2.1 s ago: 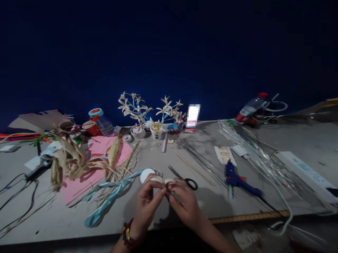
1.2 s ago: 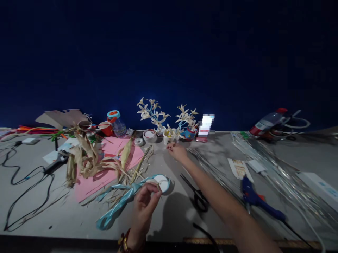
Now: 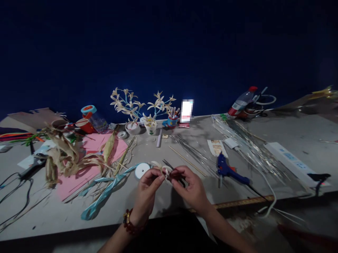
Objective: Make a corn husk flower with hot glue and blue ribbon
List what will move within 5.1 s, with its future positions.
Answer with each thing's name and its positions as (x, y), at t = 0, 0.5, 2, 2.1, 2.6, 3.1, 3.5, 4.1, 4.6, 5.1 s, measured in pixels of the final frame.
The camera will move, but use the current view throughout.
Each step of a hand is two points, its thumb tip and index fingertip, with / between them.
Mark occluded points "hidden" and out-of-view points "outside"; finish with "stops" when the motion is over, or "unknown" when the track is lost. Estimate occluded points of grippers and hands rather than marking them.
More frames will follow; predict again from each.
corn husk flower: (161, 168) (160, 169) (158, 170) (155, 169) (150, 168) (150, 168) (150, 169) (150, 168) (144, 169) (143, 170)
blue hot glue gun: (228, 171) (225, 167) (188, 200) (184, 196) (176, 192) (175, 192) (176, 193) (175, 193) (194, 171) (231, 162)
left hand: (163, 176)/(161, 178) (161, 176)/(159, 177) (158, 177)/(157, 181) (156, 177)/(155, 181) (151, 176)/(150, 180) (151, 176)/(150, 180) (151, 176)/(150, 181) (150, 175)/(150, 180) (144, 176)/(143, 179) (143, 176)/(142, 180)
right hand: (173, 179)/(172, 175) (220, 171)/(219, 163) (182, 204)/(181, 191) (180, 200)/(179, 186) (175, 196)/(175, 183) (175, 195)/(175, 187) (175, 195)/(176, 191) (174, 196)/(176, 193) (201, 178)/(196, 168) (232, 167)/(233, 162)

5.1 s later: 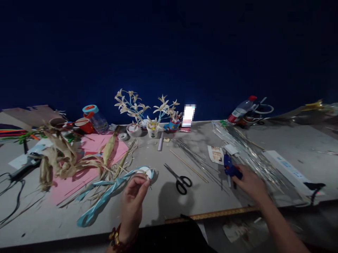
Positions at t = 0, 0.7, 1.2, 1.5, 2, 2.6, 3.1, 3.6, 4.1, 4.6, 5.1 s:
corn husk flower: (146, 174) (150, 173) (149, 172) (152, 172) (154, 172) (161, 176) (165, 177) (167, 182) stops
blue hot glue gun: (231, 169) (202, 151) (219, 149) (219, 154) (222, 170) stops
corn husk petal: hidden hidden hidden hidden hidden (165, 181) (172, 175) (170, 178) (170, 181) (170, 181) hidden
glue-stained paper card: (217, 155) (217, 155) (210, 153) (206, 154) stops
left hand: (147, 181)/(145, 185) (150, 180)/(148, 184) (149, 179)/(147, 182) (152, 179)/(150, 182) (155, 179)/(153, 183) (164, 182)/(161, 186) (167, 184)/(166, 189) stops
right hand: (232, 173)/(233, 168) (204, 156)/(204, 152) (214, 154)/(216, 151) (218, 160)/(219, 155) (232, 174)/(223, 164) (170, 187)/(167, 191) (176, 184)/(178, 187) (173, 178)/(175, 181) (172, 178)/(172, 182) (172, 177)/(171, 180) (172, 181)/(172, 173)

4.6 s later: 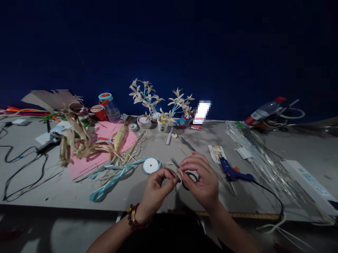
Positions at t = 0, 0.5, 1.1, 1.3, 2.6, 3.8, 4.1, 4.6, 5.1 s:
corn husk flower: (177, 174) (178, 174) (178, 174) (177, 174) (172, 170) (167, 169) (150, 160) (145, 162) (151, 164)
left hand: (177, 178)/(173, 182) (177, 178)/(174, 183) (177, 179)/(174, 184) (177, 179)/(174, 184) (174, 178)/(173, 180) (164, 174)/(165, 174) (152, 167)/(154, 168) (145, 170)/(144, 169) (150, 170)/(150, 169)
right hand: (182, 170)/(181, 172) (182, 174)/(183, 166) (183, 175)/(183, 166) (181, 175)/(182, 167) (206, 173)/(198, 176) (180, 184)/(183, 193) (182, 178)/(183, 185) (187, 159)/(186, 163) unknown

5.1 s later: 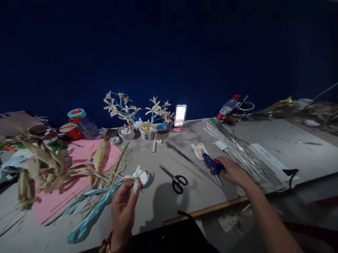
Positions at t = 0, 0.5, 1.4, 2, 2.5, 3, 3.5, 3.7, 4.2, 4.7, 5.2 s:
corn husk flower: (137, 179) (143, 179) (152, 175) stops
blue hot glue gun: (216, 164) (218, 161) (188, 202) (184, 198) (184, 198) (184, 200) (183, 201) (183, 201) (183, 201) (183, 201) (204, 178)
left hand: (137, 186)/(137, 184) (143, 187)/(144, 186) (153, 184)/(152, 189) stops

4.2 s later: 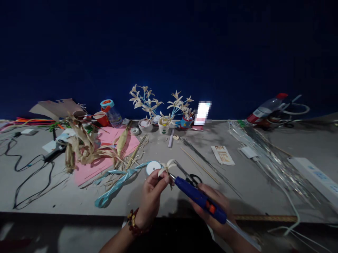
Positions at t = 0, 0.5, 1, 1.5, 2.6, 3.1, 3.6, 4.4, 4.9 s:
corn husk flower: (166, 168) (167, 168) (166, 168) (155, 162) (149, 161) (167, 166) (170, 166) (173, 170) (175, 174)
blue hot glue gun: (199, 197) (199, 198) (223, 182) (236, 174) (237, 177) stops
corn husk petal: hidden hidden hidden hidden (169, 150) (183, 166) (181, 173) (185, 181) (182, 181)
left hand: (168, 176)/(168, 181) (168, 175)/(168, 180) (168, 175)/(166, 180) (157, 170)/(157, 176) (151, 169)/(151, 174) (170, 174)/(169, 178) (174, 176)/(171, 178) (175, 180)/(172, 183) (176, 182)/(173, 185)

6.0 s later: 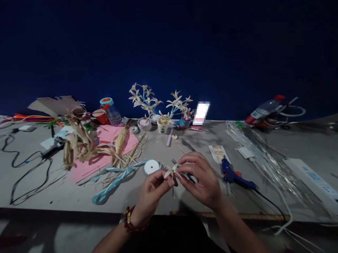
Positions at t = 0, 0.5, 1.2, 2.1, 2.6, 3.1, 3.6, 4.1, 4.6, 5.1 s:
corn husk flower: (172, 172) (173, 174) (173, 178) (174, 179) (172, 173) (173, 174) (174, 176) (169, 168) (160, 162) (165, 166)
corn husk petal: (177, 176) (179, 179) (180, 186) (180, 188) (178, 179) (178, 180) (178, 183) hidden hidden hidden
left hand: (174, 181)/(172, 184) (173, 180)/(173, 185) (171, 181)/(173, 184) (171, 183)/(174, 186) (172, 180)/(172, 185) (173, 180)/(173, 186) (175, 183)/(175, 186) (173, 178)/(170, 181) (163, 171)/(161, 174) (163, 171)/(164, 174)
right hand: (180, 173)/(177, 173) (180, 174)/(176, 171) (178, 179)/(176, 180) (177, 180)/(177, 183) (178, 177)/(176, 179) (177, 178)/(177, 179) (178, 184)/(178, 177) (180, 172)/(180, 178) (214, 173)/(217, 181) (213, 169)/(213, 181)

